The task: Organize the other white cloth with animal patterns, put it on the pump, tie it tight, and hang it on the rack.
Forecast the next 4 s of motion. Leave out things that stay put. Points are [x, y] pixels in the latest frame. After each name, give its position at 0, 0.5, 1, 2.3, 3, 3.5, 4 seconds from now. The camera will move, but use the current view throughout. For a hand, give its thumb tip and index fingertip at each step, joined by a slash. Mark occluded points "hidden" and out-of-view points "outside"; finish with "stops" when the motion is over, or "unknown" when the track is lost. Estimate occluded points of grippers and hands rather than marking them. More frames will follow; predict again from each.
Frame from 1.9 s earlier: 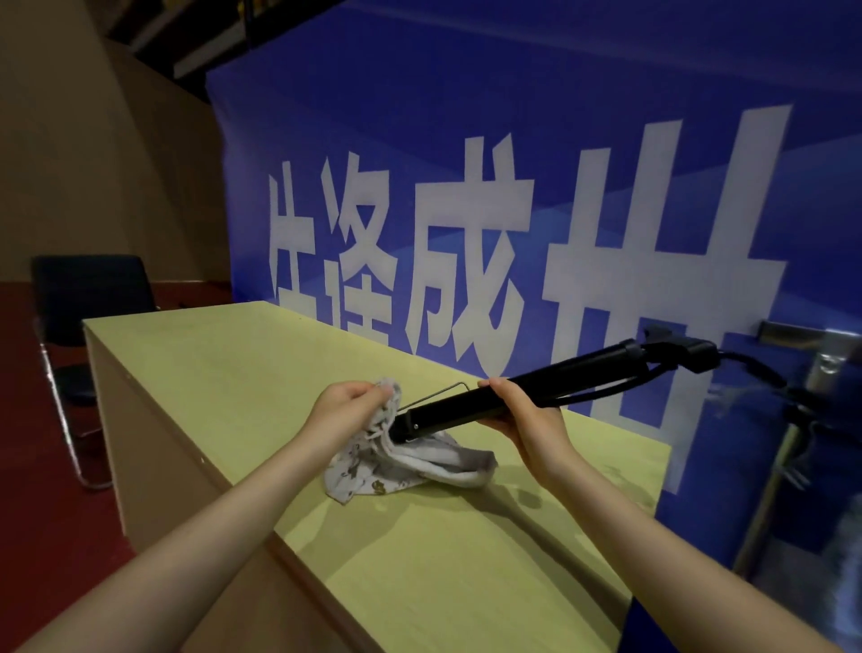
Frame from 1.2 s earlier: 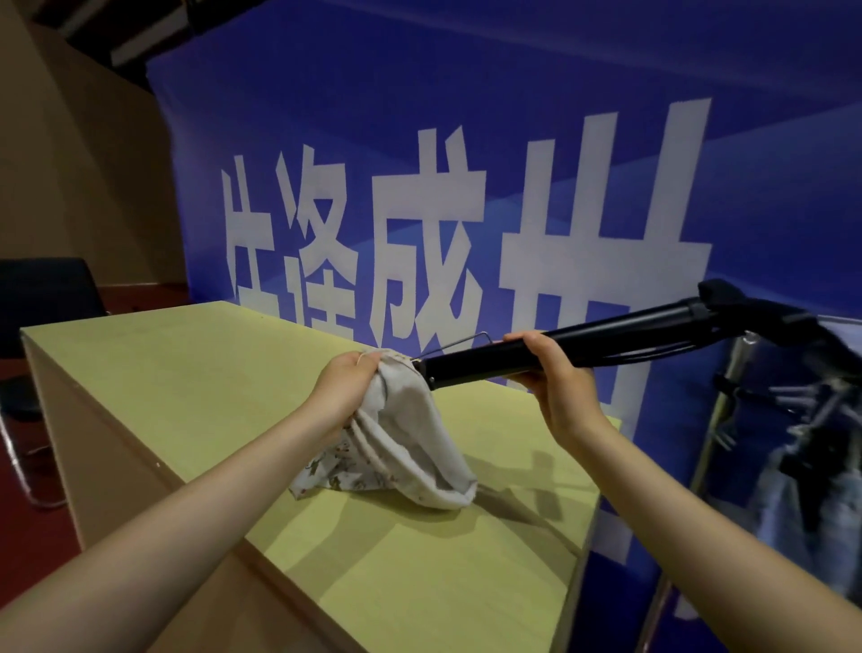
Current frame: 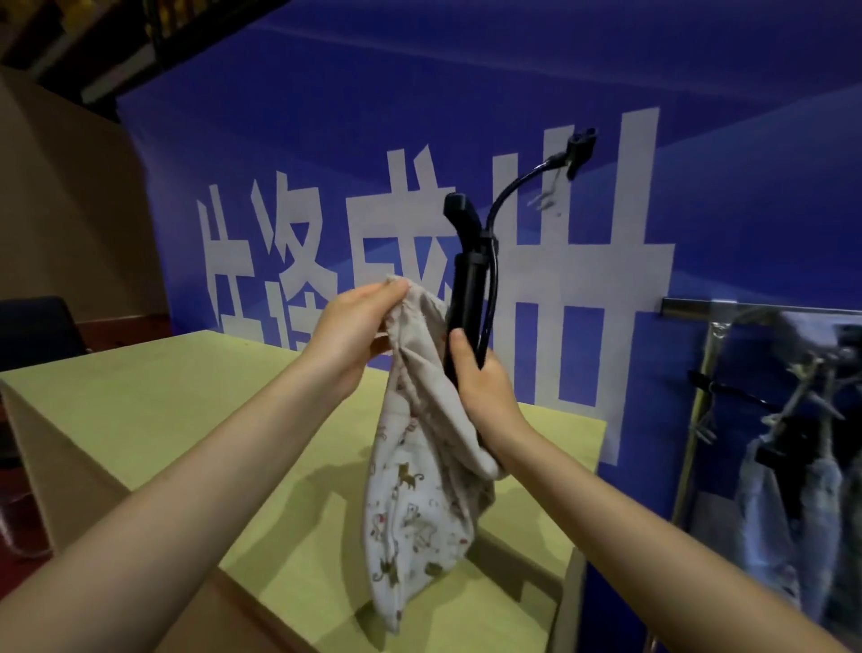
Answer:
black hand pump with hose: [466, 312] [458, 321] [433, 320] [426, 317] [408, 316] [394, 291] [439, 286]
white animal-print drawstring cloth bag: [422, 464] [435, 441] [432, 454] [412, 462] [419, 465] [439, 434] [447, 423]
left hand: [407, 284]/[422, 296] [368, 269]/[377, 271] [349, 263]/[368, 270] [362, 242]/[373, 237] [364, 239]/[380, 245] [360, 241]/[373, 247] [410, 238]/[423, 240]
right hand: [450, 329]/[439, 337] [438, 344]/[454, 303] [429, 341]/[428, 300] [419, 347]/[422, 300] [474, 406]/[480, 430] [553, 282]/[546, 286] [472, 223]/[477, 232]

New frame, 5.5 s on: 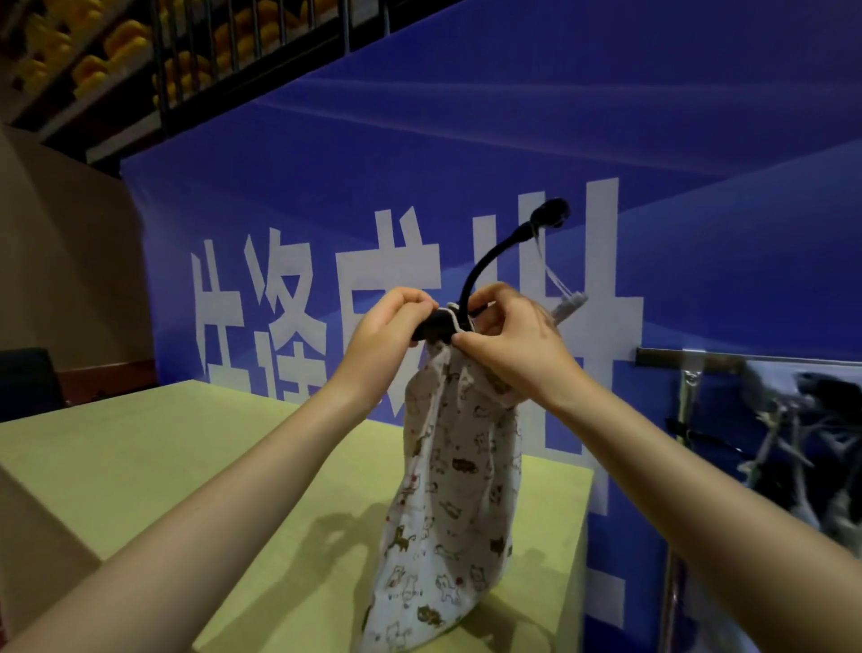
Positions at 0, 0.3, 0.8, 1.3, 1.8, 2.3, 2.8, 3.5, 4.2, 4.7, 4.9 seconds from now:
black hand pump with hose: [442, 327] [480, 329] [492, 329] [541, 332] [540, 334] [600, 343] outside outside outside outside outside
white animal-print drawstring cloth bag: [451, 491] [476, 494] [485, 494] [508, 496] [513, 499] [551, 484] outside outside outside outside outside
left hand: [421, 300]/[439, 308] [481, 293]/[501, 291] [501, 294]/[519, 305] [544, 304]/[557, 315] [546, 302]/[563, 316] [594, 320]/[599, 338] outside outside outside outside outside
right hand: [450, 325]/[465, 301] [510, 327]/[496, 312] [501, 333]/[508, 321] [553, 329]/[547, 296] [552, 334]/[554, 345] [645, 309]/[653, 321] outside outside outside outside outside

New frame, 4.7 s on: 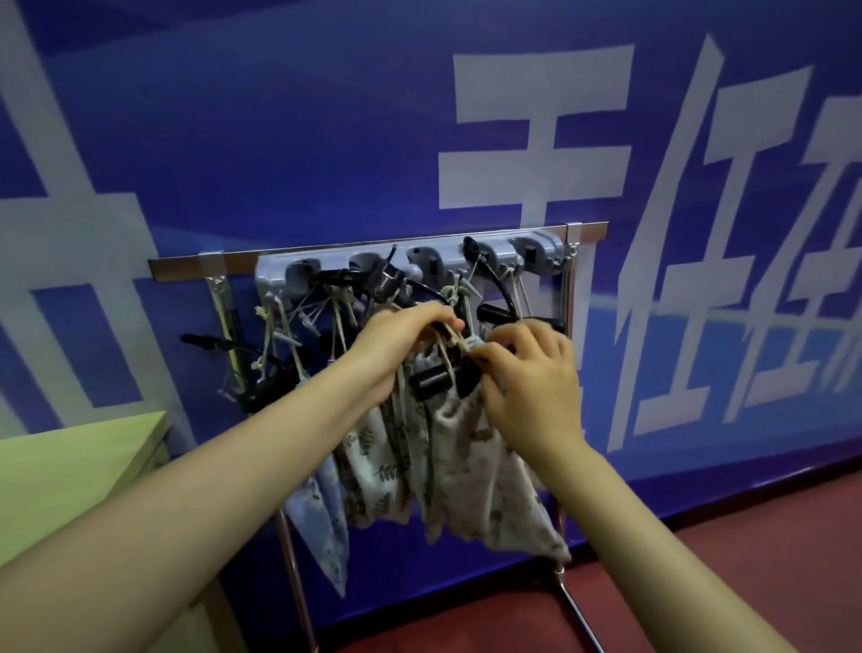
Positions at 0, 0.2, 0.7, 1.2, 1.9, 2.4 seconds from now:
black hand pump with hose: [451, 377] [444, 375] [504, 351] [581, 293] [575, 328] [573, 328]
white animal-print drawstring cloth bag: [488, 478] [470, 475] [498, 450] [613, 383] [555, 398] [583, 411]
left hand: [454, 311]/[463, 325] [453, 302]/[470, 308] [494, 301]/[477, 306] [550, 243]/[564, 265] [552, 263]/[544, 292] [539, 283]/[536, 306]
right hand: [485, 366]/[478, 353] [449, 357]/[466, 355] [511, 292]/[507, 305] [573, 236]/[570, 252] [561, 277]/[554, 290] [564, 284]/[553, 291]

